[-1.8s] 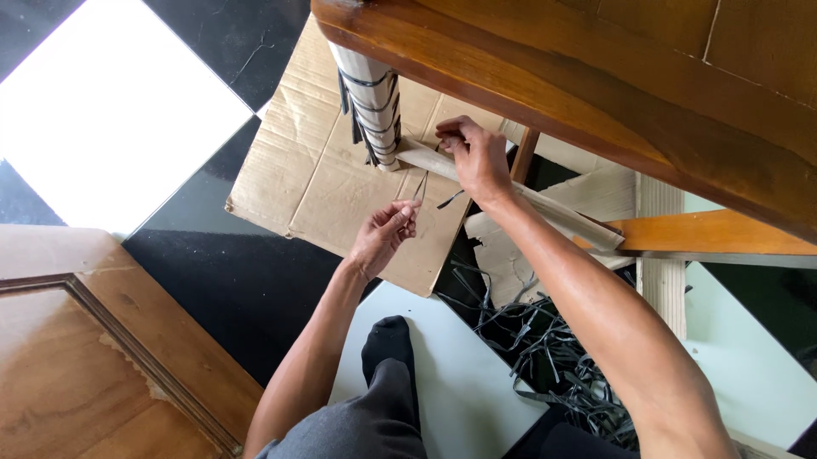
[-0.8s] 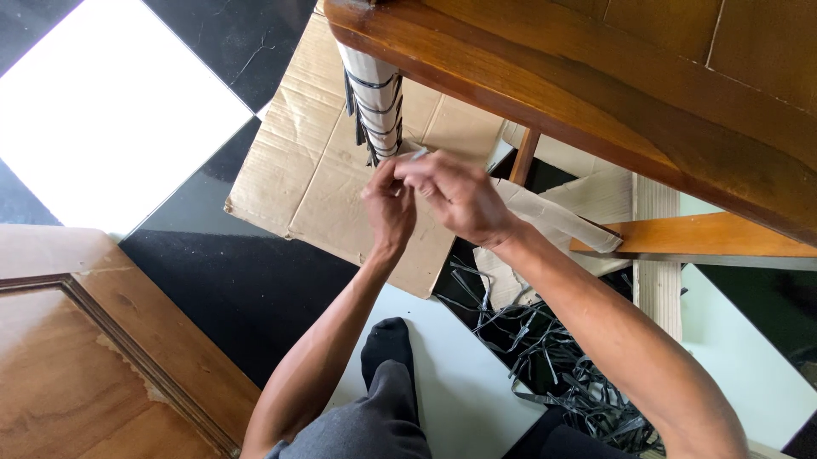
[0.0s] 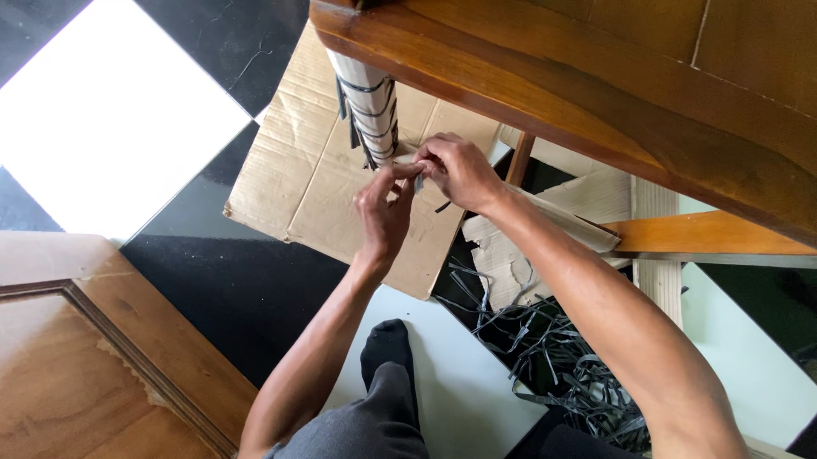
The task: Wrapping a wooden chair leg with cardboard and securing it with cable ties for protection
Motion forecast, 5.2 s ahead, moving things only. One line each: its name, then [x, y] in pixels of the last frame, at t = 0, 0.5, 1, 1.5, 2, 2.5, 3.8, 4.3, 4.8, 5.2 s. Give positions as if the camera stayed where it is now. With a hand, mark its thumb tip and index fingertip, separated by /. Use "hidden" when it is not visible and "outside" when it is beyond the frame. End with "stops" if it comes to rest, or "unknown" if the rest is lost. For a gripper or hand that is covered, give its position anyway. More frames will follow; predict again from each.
black plastic tie strip: [420, 172] [418, 160] [421, 173] [422, 178] [413, 165] [417, 162] [409, 157] [416, 160] stops
left hand: [420, 170]/[422, 168] [421, 153]/[411, 159] [416, 173]/[422, 148] [414, 168]/[424, 156] [406, 176]/[402, 176] [400, 193]/[400, 194] [400, 158]/[402, 161] [415, 165]/[417, 154] [418, 164]/[417, 158] [412, 154]/[419, 140]
right hand: [418, 164]/[421, 161] [423, 158]/[417, 159] [422, 172]/[424, 171] [422, 160]/[427, 165] [423, 146]/[430, 152] [428, 147]/[431, 155] [416, 162]/[413, 158] [421, 162]/[425, 161] [430, 152]/[429, 148] [428, 151]/[428, 152]

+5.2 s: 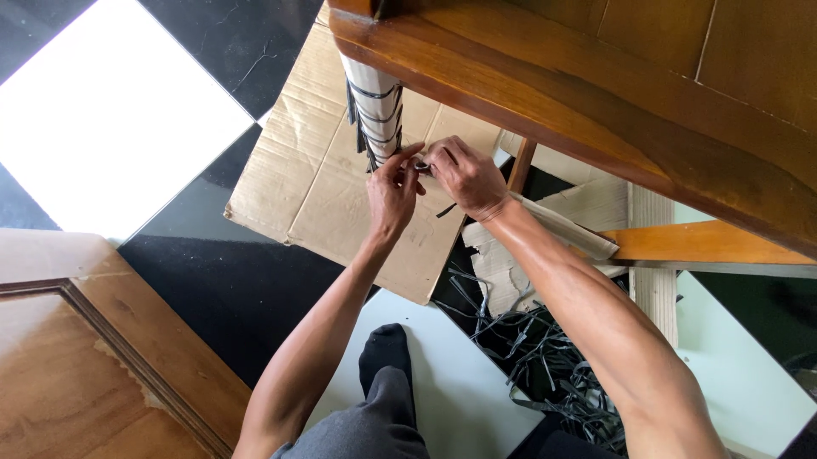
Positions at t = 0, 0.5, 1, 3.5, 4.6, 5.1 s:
black plastic tie strip: [423, 168] [425, 171] [427, 164] [404, 162] stops
left hand: [416, 162]/[424, 148] [417, 172]/[417, 171] [410, 183]/[412, 181] outside [495, 213]/[507, 212] [501, 203]/[501, 200]
right hand: [432, 159]/[432, 160] [431, 160]/[433, 161] [445, 146]/[449, 147] [566, 313]/[568, 326] [486, 237]/[486, 234] [494, 224]/[498, 218]

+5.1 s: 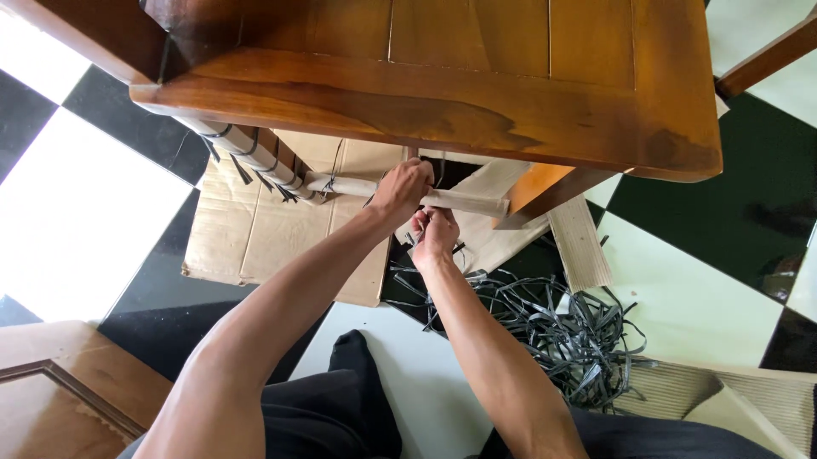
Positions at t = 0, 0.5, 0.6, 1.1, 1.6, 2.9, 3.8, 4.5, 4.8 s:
black plastic tie strip: [428, 204] [424, 204] [425, 204] [427, 189] [440, 183] [422, 197] [424, 189] stops
left hand: [426, 189]/[425, 186] [431, 180]/[426, 182] [431, 179]/[424, 179] [425, 181]/[420, 175] [433, 189]/[436, 192] [426, 161]/[422, 166] [420, 149]/[421, 158] [415, 208]/[420, 205] [410, 212]/[411, 206]
right hand: [429, 210]/[432, 203] [424, 204]/[425, 206] [421, 210]/[415, 215] [428, 174]/[424, 187] [457, 146]/[449, 167] [417, 206]/[416, 207] [417, 220]/[410, 225] [420, 213]/[421, 229] [439, 181]/[423, 170]

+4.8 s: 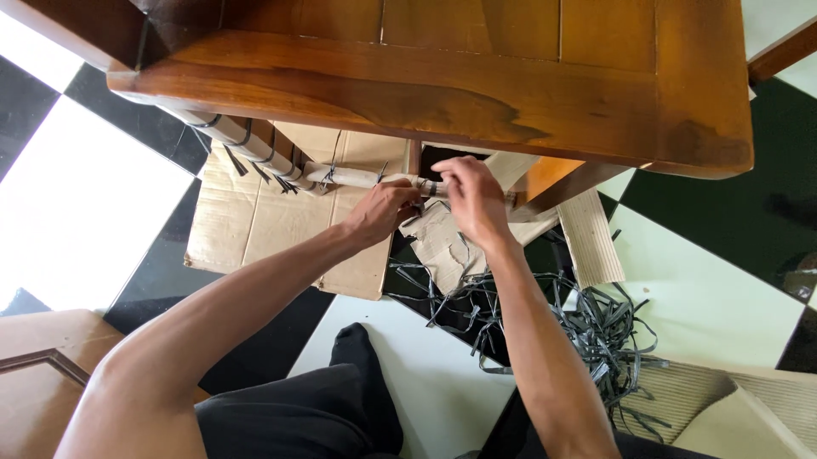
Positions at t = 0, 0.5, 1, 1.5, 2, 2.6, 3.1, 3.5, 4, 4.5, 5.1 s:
black plastic tie strip: [431, 190] [427, 192] [429, 183] [436, 197] [435, 188] [434, 181] [427, 196] [437, 203] [427, 202] [435, 211] [434, 213]
left hand: [420, 212]/[420, 206] [423, 208]/[426, 205] [417, 218]/[418, 223] [421, 239]/[420, 249] [419, 188]/[416, 188] [429, 161]/[428, 169] [428, 198]/[432, 188] [426, 205]/[430, 199] [426, 208]/[419, 200] [423, 236]/[423, 232] [426, 224]/[427, 227]
right hand: [449, 182]/[433, 170] [429, 200]/[426, 188] [448, 174]/[442, 168] [450, 170]/[449, 171] [431, 177]/[430, 183] [435, 186]/[432, 194] [429, 198]/[433, 192] [430, 199]/[431, 200] [426, 202]/[429, 201] [452, 192]/[450, 194] [436, 203]/[437, 205]

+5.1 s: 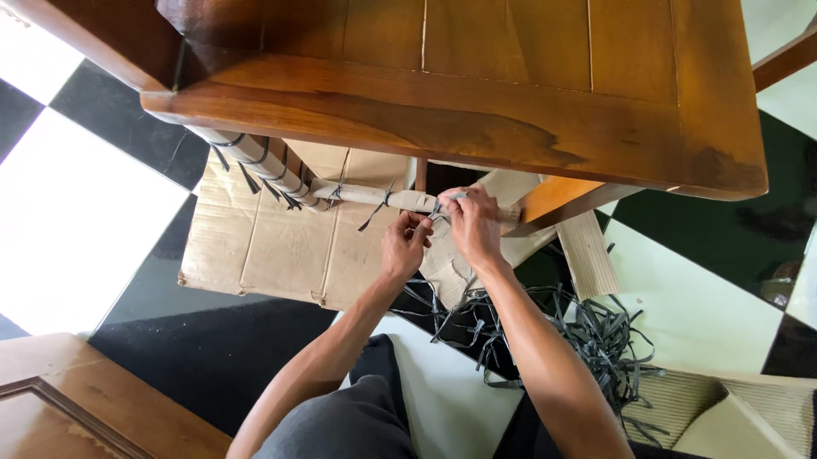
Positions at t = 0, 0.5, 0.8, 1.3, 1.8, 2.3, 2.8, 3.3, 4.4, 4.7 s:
black plastic tie strip: [437, 210] [435, 203] [430, 200] [434, 192] [431, 200] [430, 198] [436, 197] [431, 198] [456, 216] [456, 216]
left hand: [428, 222]/[429, 225] [424, 225]/[422, 228] [423, 221]/[421, 220] [420, 175]/[427, 174] [429, 204]/[430, 196] [427, 195]/[430, 186] [428, 199]/[425, 192] [422, 197]/[418, 194] [399, 256]/[402, 248] [399, 259]/[405, 249]
right hand: [440, 200]/[441, 202] [441, 194]/[440, 194] [430, 194]/[435, 193] [430, 197]/[436, 200] [437, 204]/[436, 199] [434, 194]/[436, 188] [432, 192]/[437, 191] [443, 198]/[447, 201] [479, 244]/[487, 236] [487, 245]/[491, 248]

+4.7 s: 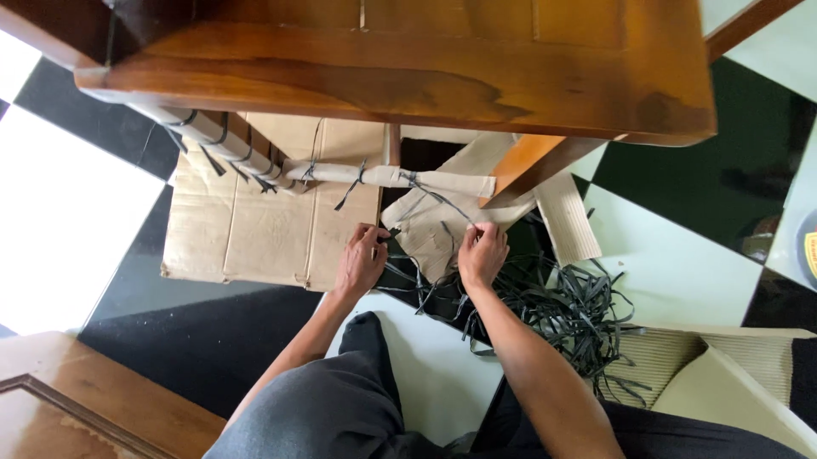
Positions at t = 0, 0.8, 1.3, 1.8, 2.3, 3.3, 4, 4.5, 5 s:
black plastic tie strip: [451, 237] [450, 207] [457, 205] [464, 201] [460, 185] [444, 213] [462, 204] stops
left hand: [383, 247]/[389, 237] [441, 176]/[433, 180] [467, 181]/[465, 172] [464, 174]/[462, 173] [455, 191]/[458, 187] [464, 188]/[458, 194] [469, 173]/[457, 181] [466, 161]/[462, 174] [457, 210]/[451, 210]
right hand: [471, 229]/[475, 231] [461, 199]/[458, 201] [459, 203]/[461, 205] [465, 216]/[460, 220] [485, 168]/[474, 171] [443, 215]/[450, 210] [464, 219]/[463, 221] [466, 224]/[462, 224] [465, 213]/[464, 209]

